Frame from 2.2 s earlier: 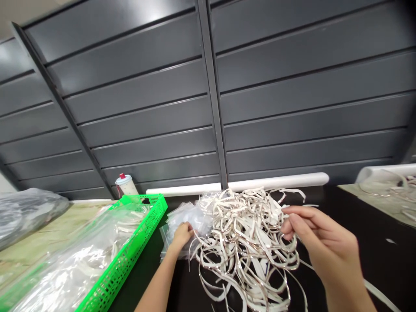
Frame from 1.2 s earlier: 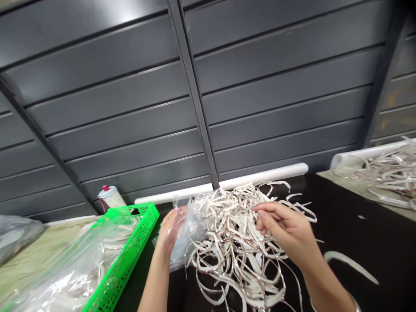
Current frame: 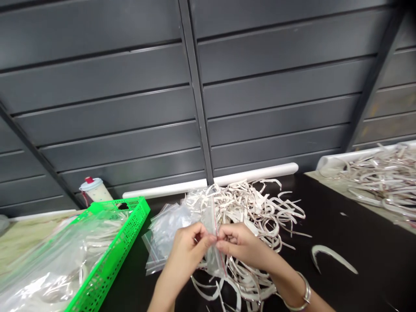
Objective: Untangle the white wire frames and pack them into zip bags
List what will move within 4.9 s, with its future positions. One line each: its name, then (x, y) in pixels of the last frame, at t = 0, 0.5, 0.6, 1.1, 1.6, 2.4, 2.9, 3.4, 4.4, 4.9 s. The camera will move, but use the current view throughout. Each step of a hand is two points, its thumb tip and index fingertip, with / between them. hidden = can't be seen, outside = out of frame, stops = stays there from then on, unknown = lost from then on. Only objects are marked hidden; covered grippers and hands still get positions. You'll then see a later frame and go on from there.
clear zip bag: (209, 227) (211, 233) (212, 234) (211, 229) hidden (161, 266) (172, 274) (143, 269) stops
bunch of white wire frames: hidden hidden hidden hidden hidden hidden hidden hidden (195, 208) (207, 214)
left hand: (212, 233)/(203, 246) (221, 238)/(213, 250) (220, 237)/(214, 252) (195, 240)/(195, 232) (184, 233)/(195, 222) (169, 236)/(178, 233) (188, 245)/(197, 238) (188, 231)/(191, 219) (196, 215)/(201, 217) (206, 217)/(211, 215)
right hand: (216, 245)/(225, 252) (213, 254)/(224, 261) (214, 255)/(226, 261) (233, 228)/(243, 236) (228, 249)/(232, 256) (235, 213)/(225, 205) (231, 219)/(222, 213) (240, 201)/(232, 197) (229, 222)/(228, 228) (216, 233)/(214, 239)

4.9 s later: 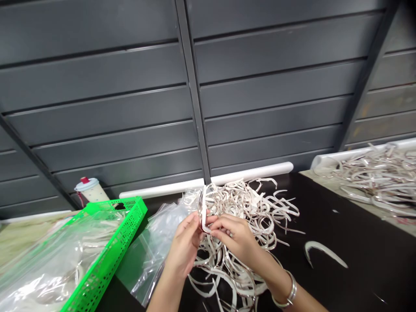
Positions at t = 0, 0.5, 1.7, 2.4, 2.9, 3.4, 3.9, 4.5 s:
bunch of white wire frames: (203, 212) (189, 207) (174, 203) (174, 204) (187, 204) (211, 211) (204, 214) (210, 212)
left hand: (202, 215)/(207, 213) (190, 212)/(193, 212) (174, 215)/(177, 216) (173, 210)/(178, 205) (187, 211)/(192, 205) (209, 221)/(210, 216) (205, 217)/(205, 216) (211, 221)/(213, 215)
right hand: (211, 231)/(210, 236) (241, 203)/(240, 211) (230, 222)/(222, 211) (232, 202)/(232, 208) (232, 213)/(224, 213) (222, 241)/(208, 245) (218, 229)/(217, 227) (215, 230)/(221, 236)

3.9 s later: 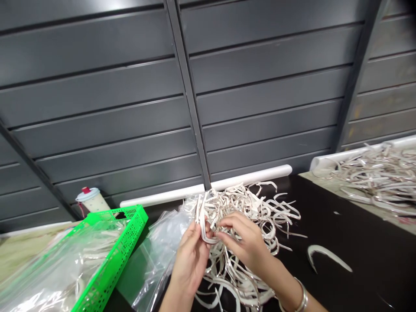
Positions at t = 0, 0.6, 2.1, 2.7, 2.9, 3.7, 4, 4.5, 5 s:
bunch of white wire frames: (203, 221) (210, 219) (212, 222) (191, 219) (180, 216) stops
left hand: (205, 224)/(205, 223) (210, 228)/(213, 221) (207, 225)/(214, 226) (199, 222)/(202, 226) (186, 222)/(189, 226) (188, 226)/(190, 228) (188, 225)/(191, 228) stops
right hand: (217, 236)/(216, 234) (215, 237)/(222, 243) (214, 244)/(217, 242) (233, 213)/(234, 214) (247, 212)/(246, 203) (248, 205)/(244, 191) (239, 206)/(241, 189) (244, 208)/(236, 187) (235, 204)/(242, 188)

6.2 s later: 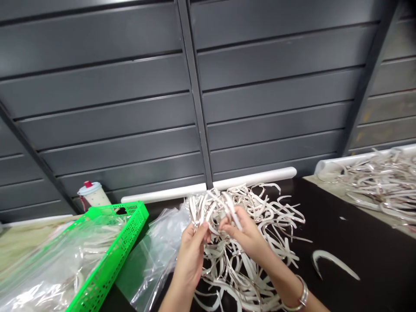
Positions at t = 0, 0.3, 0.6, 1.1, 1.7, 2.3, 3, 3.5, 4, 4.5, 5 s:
bunch of white wire frames: (200, 212) (191, 213) (203, 213) (197, 216) (177, 210) (176, 209) (175, 209) (177, 209) (182, 210) (203, 212) (209, 218)
left hand: (209, 221)/(208, 232) (201, 219)/(201, 225) (208, 221)/(209, 230) (202, 218)/(204, 222) (185, 214)/(186, 220) (185, 216)/(186, 220) (182, 215)/(185, 220) (185, 215)/(187, 219) (190, 216)/(193, 221) (209, 223)/(216, 224) (230, 241)/(221, 226)

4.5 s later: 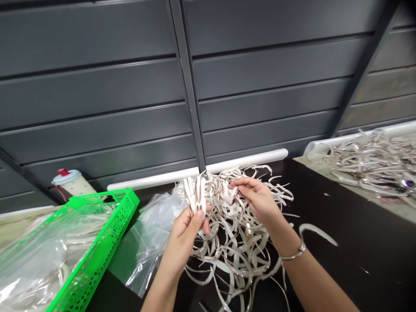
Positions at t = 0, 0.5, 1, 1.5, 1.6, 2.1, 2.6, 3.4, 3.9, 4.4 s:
bunch of white wire frames: (195, 198) (202, 203) (200, 207) (193, 203) (188, 202) (185, 204) (188, 200) (200, 200) (209, 203) (217, 208)
left hand: (202, 210)/(210, 209) (225, 225)/(215, 211) (206, 211)/(201, 207) (196, 203)/(199, 200) (188, 201)/(194, 198) (182, 202)/(190, 199) (199, 206)/(203, 201) (209, 214)/(212, 213) (219, 221)/(225, 224) (224, 223)/(232, 232)
right hand: (237, 186)/(234, 184) (225, 214)/(225, 184) (232, 196)/(229, 183) (233, 199)/(231, 202) (240, 190)/(239, 193) (237, 202)/(242, 202) (240, 183)/(238, 191) (211, 221)/(215, 225) (217, 212)/(220, 209) (216, 213)/(221, 222)

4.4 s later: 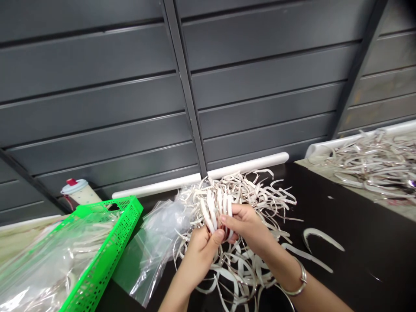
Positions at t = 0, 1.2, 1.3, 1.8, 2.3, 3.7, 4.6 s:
bunch of white wire frames: (217, 213) (220, 212) (220, 212) (220, 218) (220, 220) (224, 225) (204, 219)
left hand: (224, 228)/(233, 237) (223, 228)/(232, 227) (223, 228)/(232, 224) (225, 236)/(241, 240) (225, 236)/(242, 245) (238, 259)/(242, 273) (214, 221)/(217, 219)
right hand: (216, 218)/(221, 227) (218, 215)/(216, 219) (220, 213)/(216, 215) (217, 220)/(221, 231) (215, 224)/(221, 235) (214, 232)/(201, 230) (208, 268)/(201, 224)

